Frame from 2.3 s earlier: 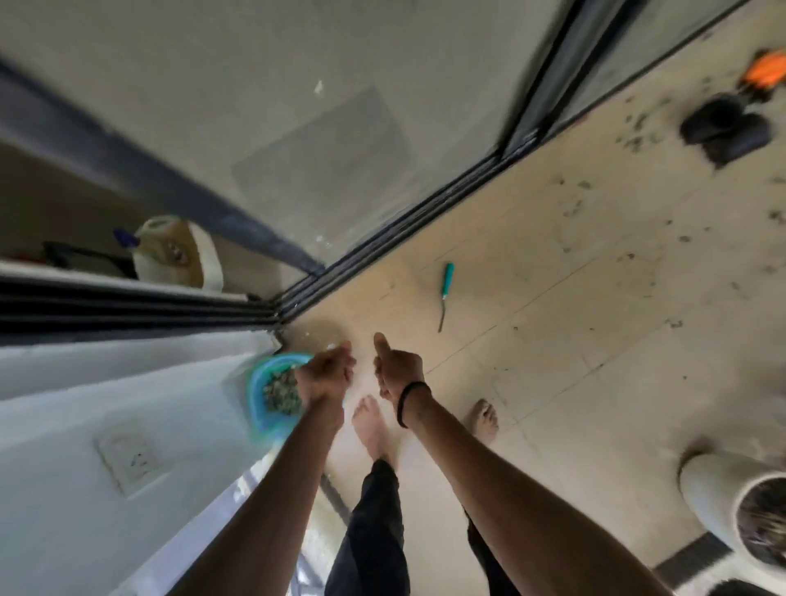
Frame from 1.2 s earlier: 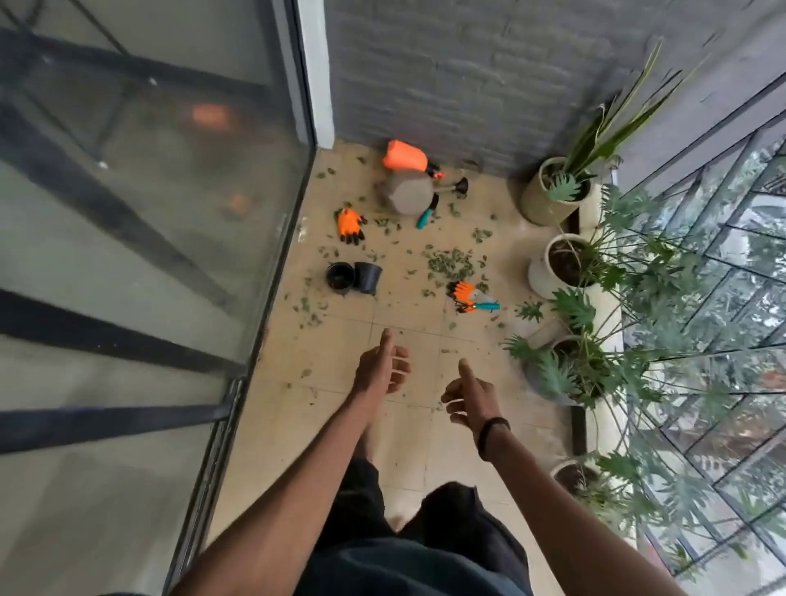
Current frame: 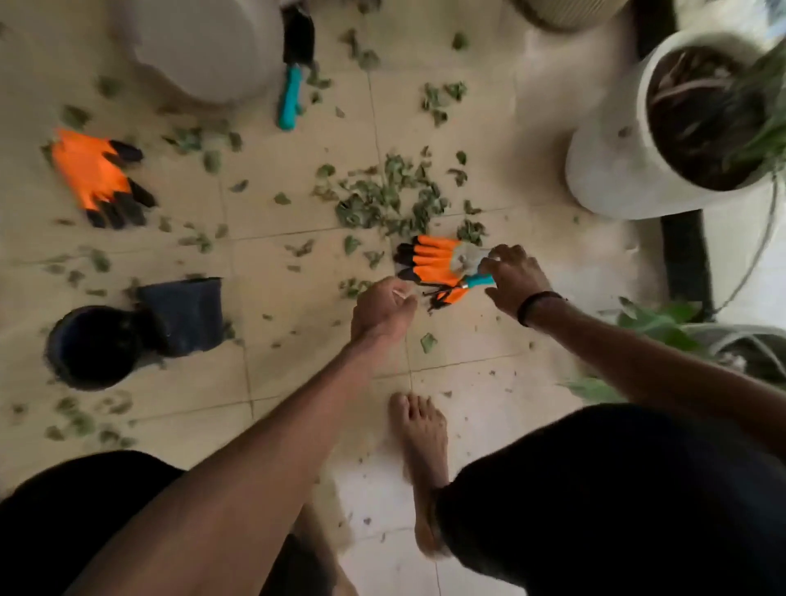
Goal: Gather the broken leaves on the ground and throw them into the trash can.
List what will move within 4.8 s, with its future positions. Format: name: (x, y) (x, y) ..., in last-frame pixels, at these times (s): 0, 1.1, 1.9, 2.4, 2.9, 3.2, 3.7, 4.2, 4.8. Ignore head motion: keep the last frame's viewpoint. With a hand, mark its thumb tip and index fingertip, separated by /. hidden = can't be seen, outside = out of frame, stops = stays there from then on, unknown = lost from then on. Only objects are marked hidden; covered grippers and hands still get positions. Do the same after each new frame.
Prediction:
orange gardening glove: (440, 264) (525, 376) (543, 420) (519, 370) (519, 370) (519, 370) hidden hidden hidden
teal-handled hand rake: (467, 284) (521, 414) (524, 449) (490, 401) (490, 401) (490, 401) hidden hidden hidden
pile of broken green leaves: (393, 200) (393, 200) (393, 200) (393, 200) (393, 200) (393, 200) (393, 200) (376, 198) (356, 213)
left hand: (413, 298)/(410, 295) (451, 267)/(447, 293) (482, 327)/(477, 327) (462, 311)/(462, 297) (369, 296)/(356, 272) (357, 295)/(338, 270) (343, 277)/(323, 251) (338, 271)/(320, 245) (323, 247)/(314, 228)
right hand: (492, 291)/(483, 270) (537, 408)/(532, 389) (389, 425)/(402, 406) (395, 412)/(406, 393) (422, 276)/(454, 245) (411, 342)/(452, 305) (476, 236)/(511, 218) (383, 231)/(398, 189) (358, 227)/(359, 179)

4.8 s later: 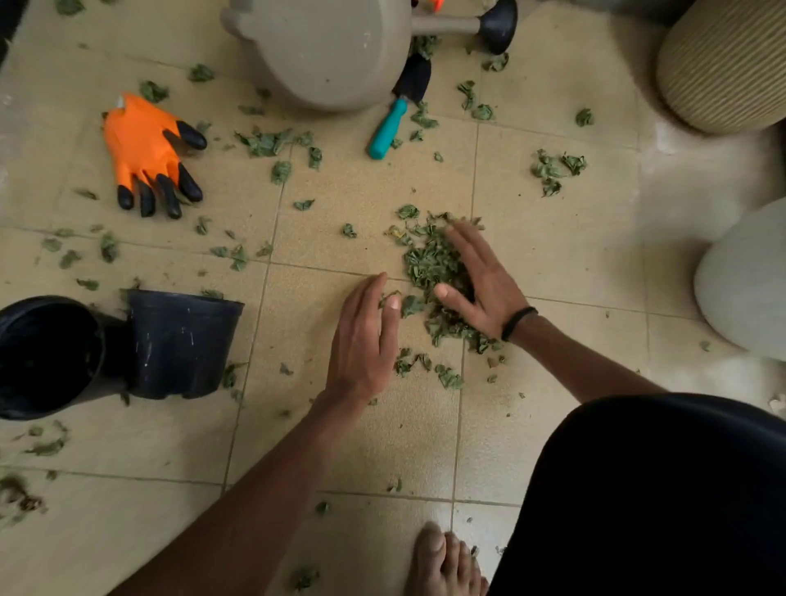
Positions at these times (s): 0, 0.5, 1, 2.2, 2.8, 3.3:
pile of broken green leaves: (434, 268) (417, 295) (390, 289) (321, 301) (352, 295) (364, 301)
left hand: (389, 299)/(381, 273) (377, 277)/(392, 281) (377, 271)/(427, 285) (307, 273)/(324, 271) (343, 272)/(367, 265) (366, 276)/(400, 274)
right hand: (438, 284)/(449, 229) (420, 323)/(430, 261) (383, 297)/(388, 286) (360, 294)/(372, 277) (361, 233)/(357, 242) (365, 274)/(380, 231)

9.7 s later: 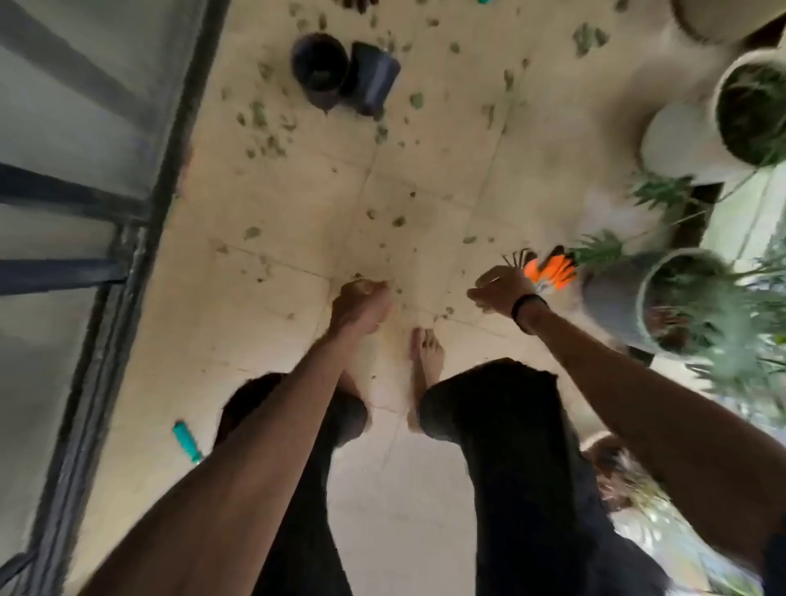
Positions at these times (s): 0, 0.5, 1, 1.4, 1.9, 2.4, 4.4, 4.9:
scattered green leaf scraps: (398, 221) (398, 221) (398, 221) (398, 221) (390, 190) (392, 172) stops
left hand: (386, 287)/(387, 295) (392, 231)/(396, 253) (383, 226)/(386, 244) (354, 197)/(362, 213) (337, 228)/(344, 250) (346, 229)/(353, 250) (220, 297)/(247, 296) (308, 138)/(314, 152)
right hand: (467, 300)/(478, 295) (409, 273)/(424, 265) (450, 225)/(449, 216) (385, 329)/(371, 312) (380, 199)/(379, 191) (392, 239)/(382, 229) (270, 272)/(257, 261) (377, 123)/(376, 111)

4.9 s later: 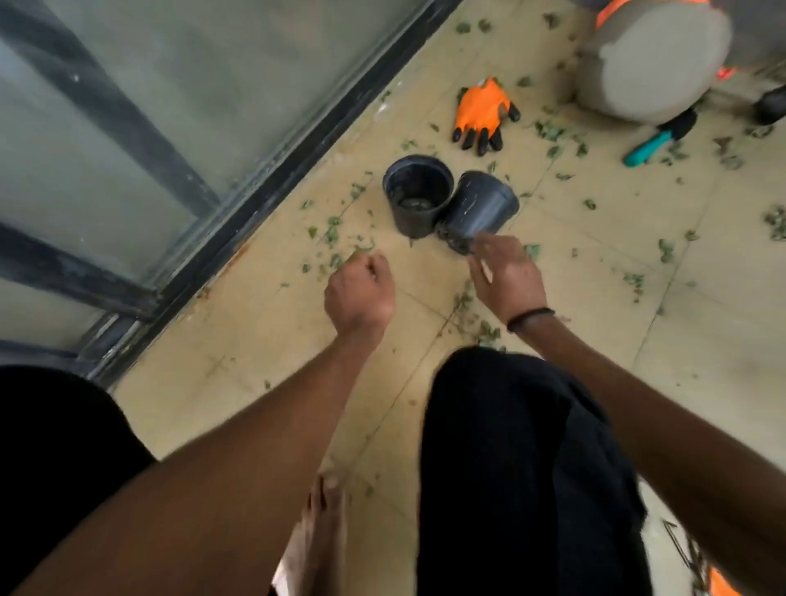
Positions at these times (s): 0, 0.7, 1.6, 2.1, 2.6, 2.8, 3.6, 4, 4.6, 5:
black plastic pot: (418, 194) (439, 156) outside outside outside outside hidden hidden hidden hidden
black plastic pot: (476, 211) (481, 214) (781, 318) outside outside outside hidden hidden hidden hidden
orange gardening glove: (483, 113) (483, 113) (483, 113) (483, 113) (483, 113) (483, 113) (483, 113) (483, 113) (492, 99) (553, 98)
left hand: (374, 255)/(377, 275) (453, 198)/(450, 176) (578, 192)/(573, 208) (581, 207)/(566, 227) (523, 198)/(521, 204) (514, 195)/(512, 200) (457, 201)/(455, 197) (504, 164)/(509, 153) (517, 115)/(513, 102) (437, 120)/(433, 134)
right hand: (477, 259)/(479, 245) (467, 208)/(460, 187) outside (773, 364)/outside (570, 259)/(570, 267) (717, 223)/(730, 228) (548, 161)/(563, 133) (520, 170)/(519, 148) (521, 56)/(507, 89) (556, 122)/(556, 96)

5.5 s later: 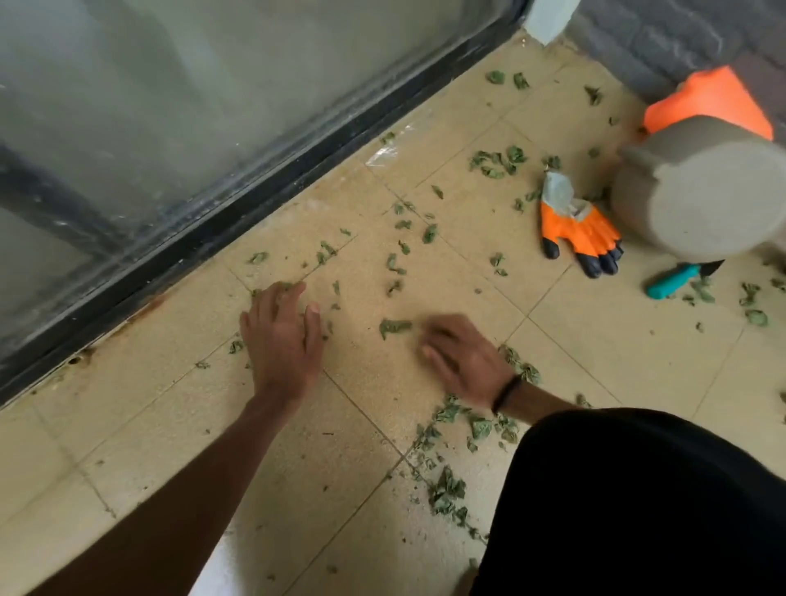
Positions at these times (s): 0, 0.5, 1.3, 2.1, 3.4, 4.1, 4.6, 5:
scattered green leaf scraps: (473, 412) (461, 392) (474, 403) (443, 398) (443, 398) (457, 391) (449, 387) (478, 401)
left hand: (309, 304)/(299, 286) (275, 329)/(246, 302) (447, 357)/(449, 315) (207, 346)/(177, 323) (240, 316)/(216, 334) (356, 333)/(352, 345) (392, 360)/(379, 321) (481, 392)/(477, 350)
right hand: (424, 350)/(420, 341) (364, 221)/(380, 199) (473, 271)/(483, 241) (297, 257)/(310, 229) (226, 533)/(223, 488) (380, 489)/(400, 424) (509, 383)/(535, 346) (487, 407)/(504, 364)

